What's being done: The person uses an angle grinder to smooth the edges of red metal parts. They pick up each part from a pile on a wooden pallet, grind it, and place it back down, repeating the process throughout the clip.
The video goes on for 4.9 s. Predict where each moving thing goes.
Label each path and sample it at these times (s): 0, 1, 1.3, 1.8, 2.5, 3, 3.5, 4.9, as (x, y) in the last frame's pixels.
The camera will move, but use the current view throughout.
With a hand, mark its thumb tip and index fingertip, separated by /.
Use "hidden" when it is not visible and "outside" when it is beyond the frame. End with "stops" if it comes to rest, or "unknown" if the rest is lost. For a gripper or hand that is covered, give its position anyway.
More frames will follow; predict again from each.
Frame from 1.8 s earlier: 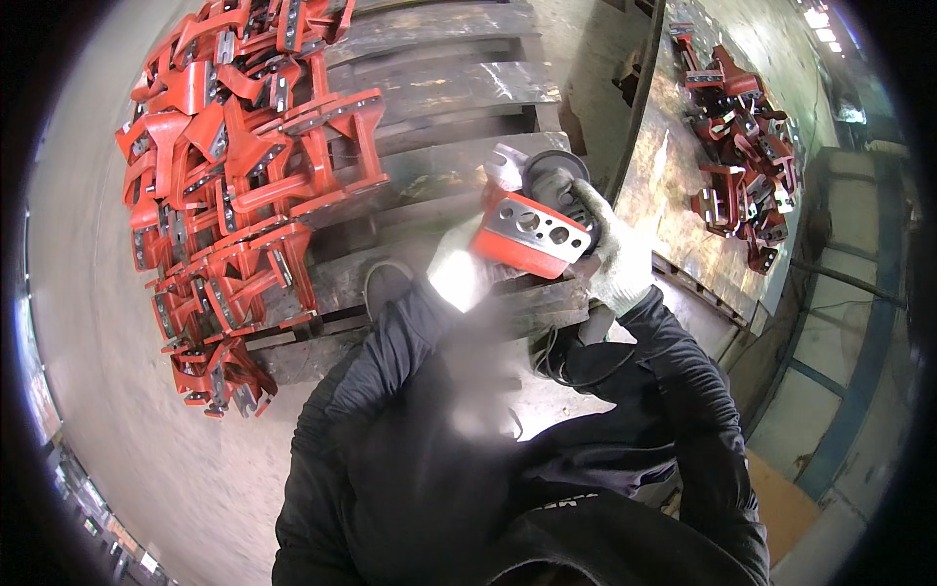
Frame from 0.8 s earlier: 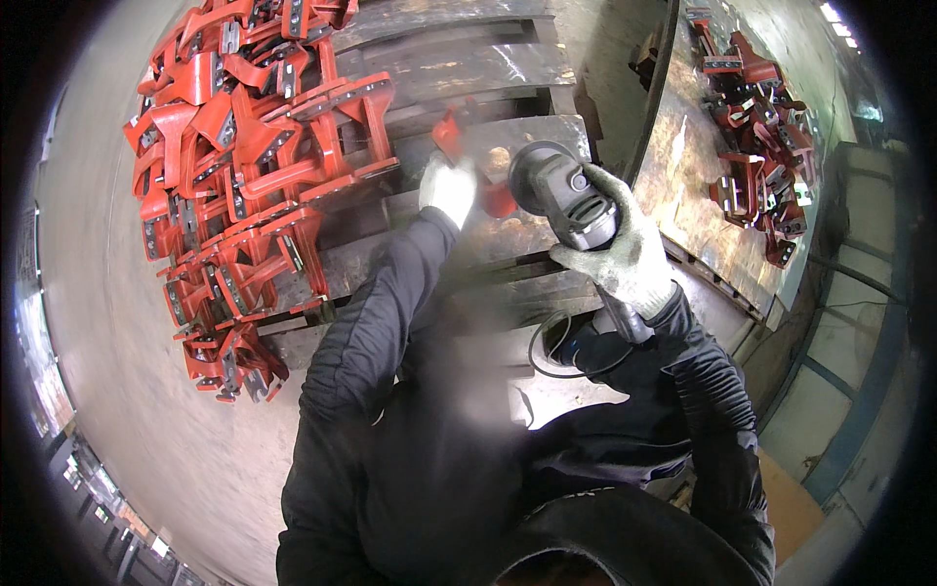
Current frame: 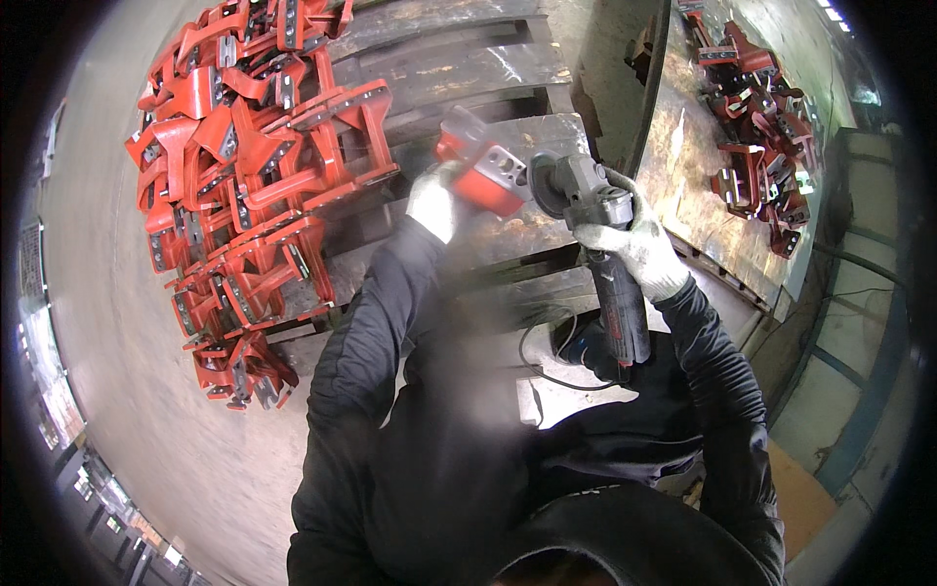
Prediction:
black angle grinder: (608, 249) (586, 229) (587, 237) (595, 246) (615, 225) (601, 191) (538, 152) (529, 194)
red metal bracket: (477, 166) (498, 179) (489, 176) (466, 167) (477, 179) (474, 121) (474, 133) (484, 124)
left hand: (450, 162)/(471, 155) (493, 170)/(500, 164) (483, 165)/(508, 158) (438, 168)/(457, 160) (446, 164)/(472, 162) (474, 143)/(446, 123) (465, 160)/(439, 129) (470, 145)/(446, 116)
right hand: (584, 236)/(604, 174) (553, 235)/(584, 150) (551, 242)/(582, 162) (563, 246)/(591, 172) (582, 222)/(619, 159) (571, 183)/(602, 130) (496, 125)/(501, 89) (519, 213)/(536, 160)

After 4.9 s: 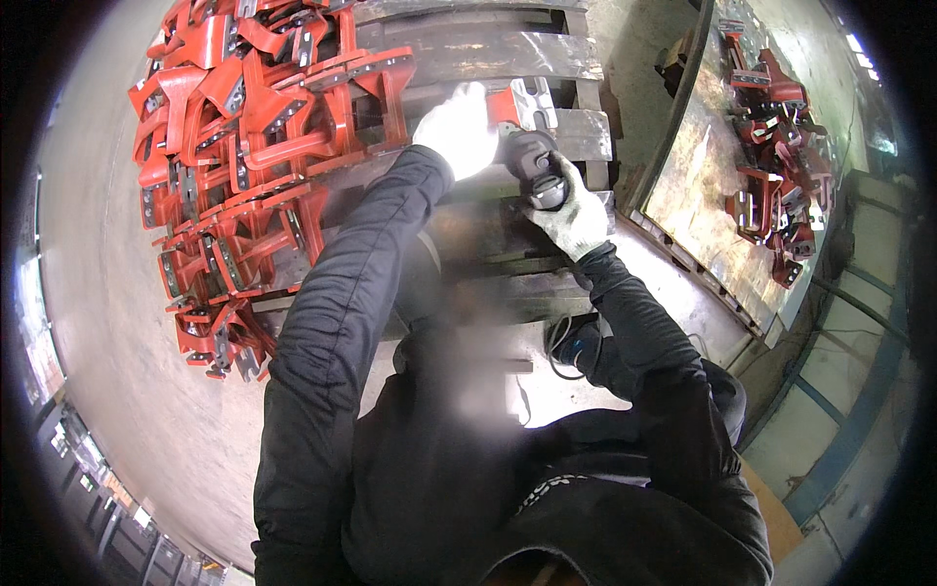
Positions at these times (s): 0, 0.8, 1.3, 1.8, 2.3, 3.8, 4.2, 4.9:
black angle grinder: (548, 188) (560, 185) (560, 178) (555, 158) (549, 138) (774, 300) (773, 325) (768, 300)
red metal bracket: (512, 108) (512, 108) (514, 106) (512, 107) (511, 108) (532, 118) (828, 117) hidden
left hand: (495, 128)/(473, 94) (495, 128)/(476, 99) (497, 126)/(478, 98) (493, 128)/(475, 95) (494, 129)/(476, 97) (533, 121)/(512, 90) (811, 140)/(799, 98) (290, 170)/(250, 154)
right hand: (535, 205)/(559, 154) (527, 146)/(534, 112) (541, 203)/(566, 149) (536, 182)/(563, 129) (525, 153)/(552, 97) (816, 282)/(801, 266) (824, 310)/(820, 285) (820, 283)/(811, 255)

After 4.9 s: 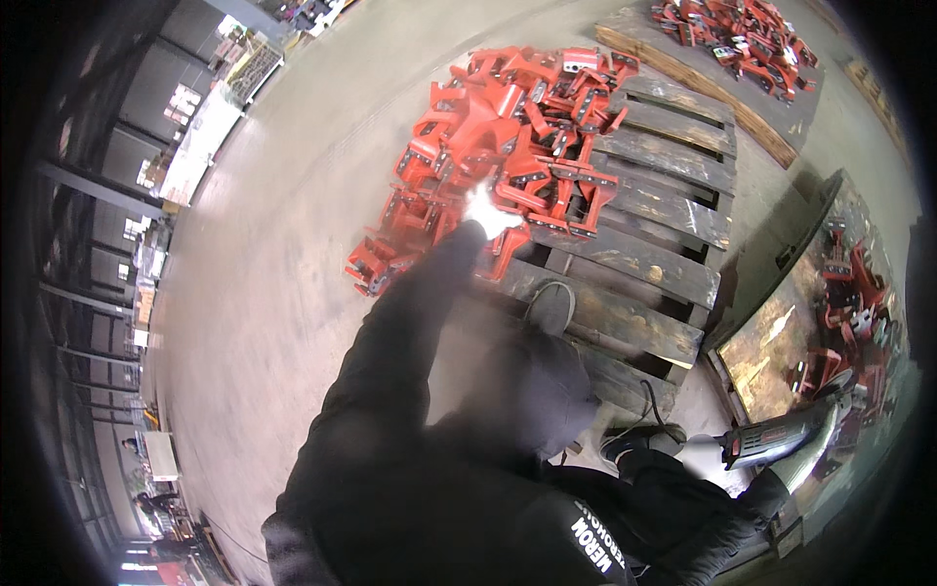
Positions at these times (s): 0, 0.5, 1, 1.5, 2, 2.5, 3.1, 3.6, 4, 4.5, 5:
black angle grinder: (783, 431) (746, 378) (732, 366) (723, 348) (710, 315) (699, 303) (687, 310) (685, 307) (687, 295) (687, 291) (698, 305)
red metal bracket: (471, 127) (471, 127) (476, 113) (583, 166) (645, 238) stops
left hand: (513, 208)/(495, 183) (480, 151)/(477, 146) (463, 128)/(460, 122) (578, 190)/(564, 171) (634, 266)/(630, 240) stops
right hand: (831, 414)/(831, 397) (781, 331)/(768, 338) (763, 326)/(753, 337) (733, 316)/(748, 315) (704, 283)/(730, 281) (700, 281)/(692, 266) (671, 284)/(710, 262) (664, 278)/(704, 260) (663, 264)/(700, 243) (666, 262)/(701, 241) (692, 288)/(694, 265)

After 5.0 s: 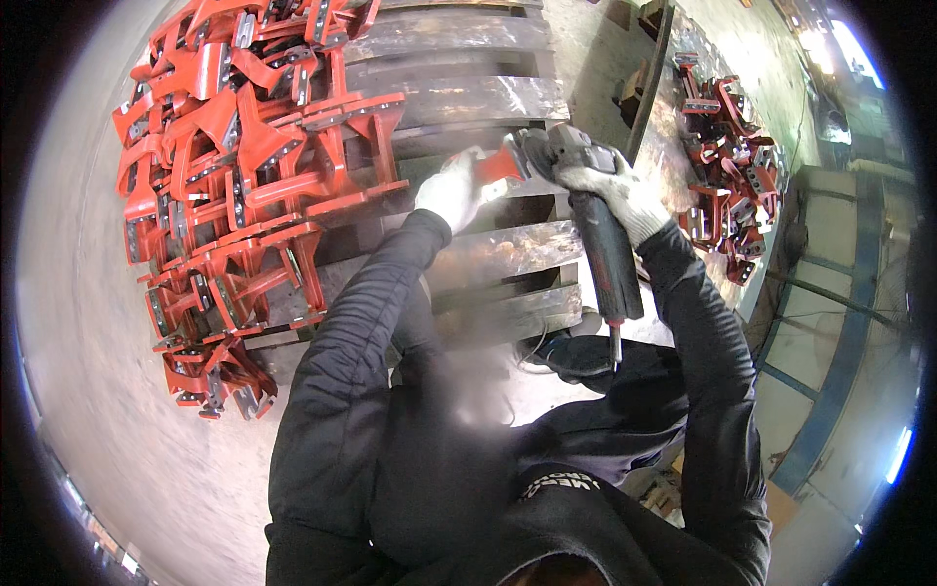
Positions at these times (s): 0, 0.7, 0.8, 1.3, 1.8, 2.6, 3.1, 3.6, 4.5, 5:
black angle grinder: (596, 220) (618, 248) (614, 242) (607, 244) (599, 215) (569, 200) (569, 193) (581, 208) (592, 235) (586, 246)
red metal bracket: (498, 166) (484, 167) (496, 192) (531, 222) (533, 216) (550, 236) (542, 218) (528, 207) (466, 160) (475, 176)
left hand: (486, 183)/(466, 156) (482, 167)/(462, 148) (487, 187)/(479, 180) (508, 233)/(525, 209) (502, 201)/(522, 201) (517, 218)/(539, 218) (505, 202)/(527, 204) (495, 193)/(517, 193) (464, 163)/(453, 164) (462, 176)/(468, 174)
right hand: (580, 201)/(570, 170) (611, 221)/(635, 186) (599, 215)/(629, 177) (588, 217)/(622, 179) (584, 227)/(613, 174) (574, 228)/(581, 182) (579, 224)/(583, 183) (579, 235)/(593, 186) (565, 241)/(596, 177) (571, 230)/(593, 181)

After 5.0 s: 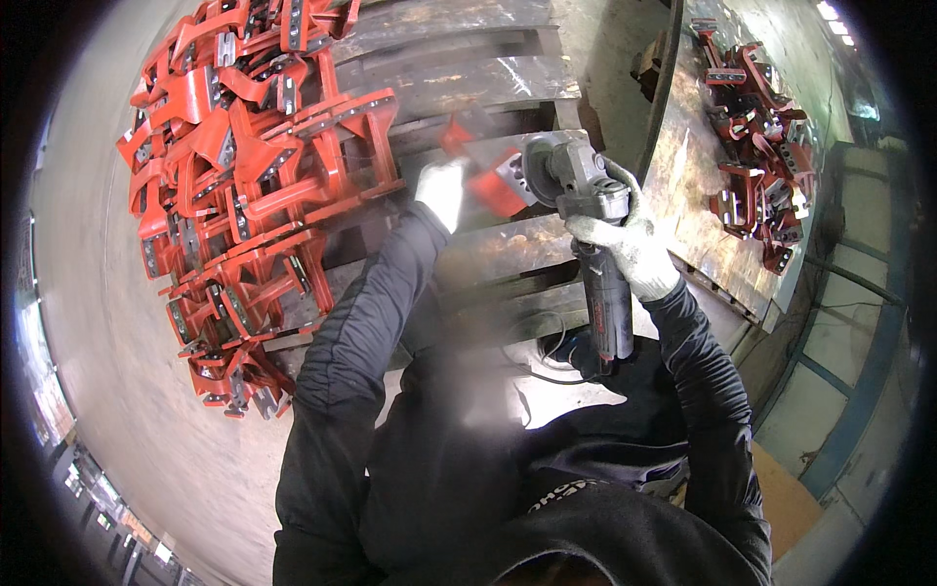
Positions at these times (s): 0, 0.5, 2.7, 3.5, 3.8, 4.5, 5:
black angle grinder: (597, 242) (604, 251) (617, 228) (568, 181) (563, 166) (568, 256) (536, 211)
red metal bracket: (480, 167) (478, 154) (490, 167) (503, 145) (497, 144) stops
left hand: (466, 169)/(474, 165) (446, 150)/(465, 144) (451, 152)/(473, 152) (487, 167)/(459, 132) (484, 166)/(456, 131) (486, 162)/(450, 129) (485, 160)/(450, 126)
right hand: (577, 225)/(604, 167) (582, 230)/(608, 178) (588, 216)/(628, 161) (525, 146)/(540, 106) (517, 131)/(526, 100) (547, 223)/(569, 200) (520, 230)/(547, 175)

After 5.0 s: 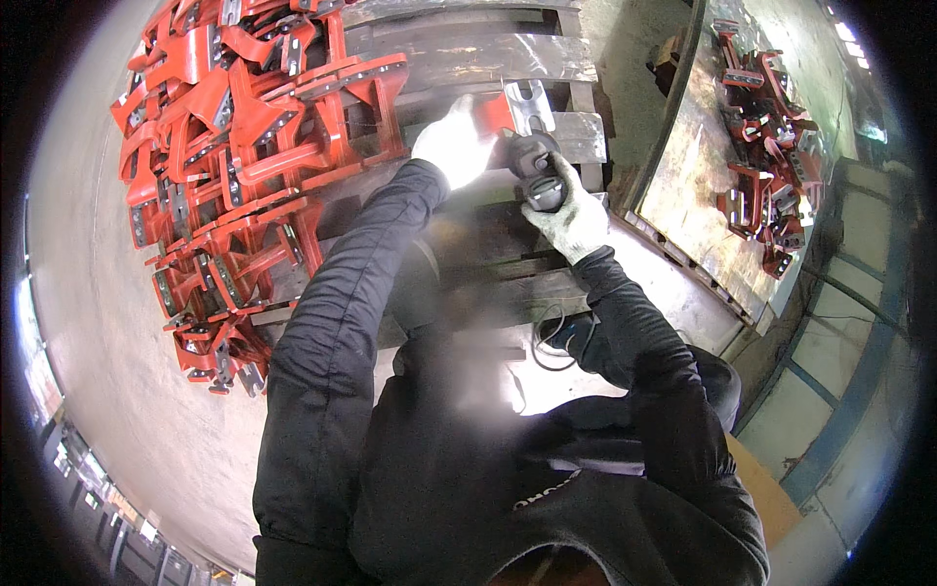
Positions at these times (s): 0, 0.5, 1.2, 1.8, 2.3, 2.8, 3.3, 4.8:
black angle grinder: (545, 190) (552, 153) (539, 176) (555, 153) (544, 147) (547, 154) (613, 172) (764, 290)
left hand: (495, 134)/(460, 97) (494, 136)/(460, 95) (496, 135)/(465, 95) (493, 136)/(461, 96) (494, 136)/(462, 96) (496, 137)/(465, 97) (493, 138)/(466, 100) (542, 80)/(508, 67)
right hand: (527, 208)/(558, 155) (531, 167)/(564, 117) (531, 206)/(550, 148) (536, 176)/(562, 119) (525, 152)/(551, 97) (538, 167)/(554, 109) (594, 175)/(633, 132) (819, 284)/(815, 256)

